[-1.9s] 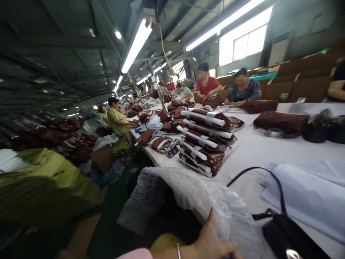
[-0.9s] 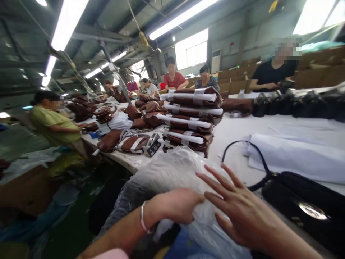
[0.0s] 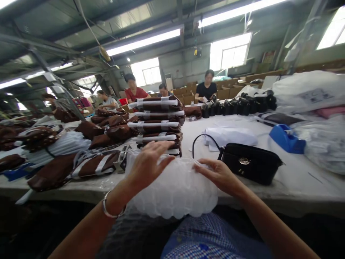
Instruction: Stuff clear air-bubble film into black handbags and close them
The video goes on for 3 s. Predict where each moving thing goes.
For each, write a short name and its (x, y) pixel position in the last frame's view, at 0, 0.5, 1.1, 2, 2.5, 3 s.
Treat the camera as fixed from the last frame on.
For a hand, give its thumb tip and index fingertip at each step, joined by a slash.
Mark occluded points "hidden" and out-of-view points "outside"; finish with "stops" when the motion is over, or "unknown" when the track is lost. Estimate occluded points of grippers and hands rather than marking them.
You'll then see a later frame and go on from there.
piece of clear bubble film: (172, 189) (177, 198) (169, 188) (100, 140) (177, 138) (217, 171)
long strip of clear bubble film: (129, 230) (156, 210) (211, 174) (128, 223) (170, 203) (170, 203)
left hand: (171, 157)/(170, 143) (200, 167)/(196, 178) (158, 149)/(158, 156) (54, 159)/(61, 168) (171, 162)/(170, 160) unknown
right hand: (196, 167)/(194, 171) (202, 168)/(202, 180) (238, 169)/(230, 175) (179, 225)/(179, 226) (212, 181)/(201, 172) (241, 175)/(233, 169)

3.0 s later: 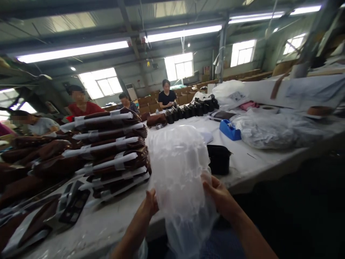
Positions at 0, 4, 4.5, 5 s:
black handbag with gold emblem: (218, 159) (189, 172) (192, 169) (191, 173)
piece of clear bubble film: (182, 183) (195, 163) (194, 170) (187, 170)
right hand: (203, 181)/(196, 175) (203, 158)/(188, 160) (183, 163)/(185, 163) (185, 173)/(183, 170)

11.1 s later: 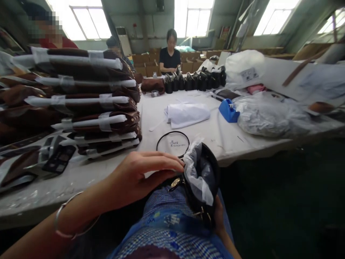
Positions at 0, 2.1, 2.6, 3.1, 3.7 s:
black handbag with gold emblem: (199, 189) (175, 153) (179, 156) (180, 153) (179, 147)
piece of clear bubble film: (197, 173) hidden (184, 156) (176, 149) (177, 144)
left hand: (175, 178)/(186, 171) (183, 167)/(175, 161) (179, 165)/(176, 158) (176, 162)/(177, 156) (173, 144)/(175, 138)

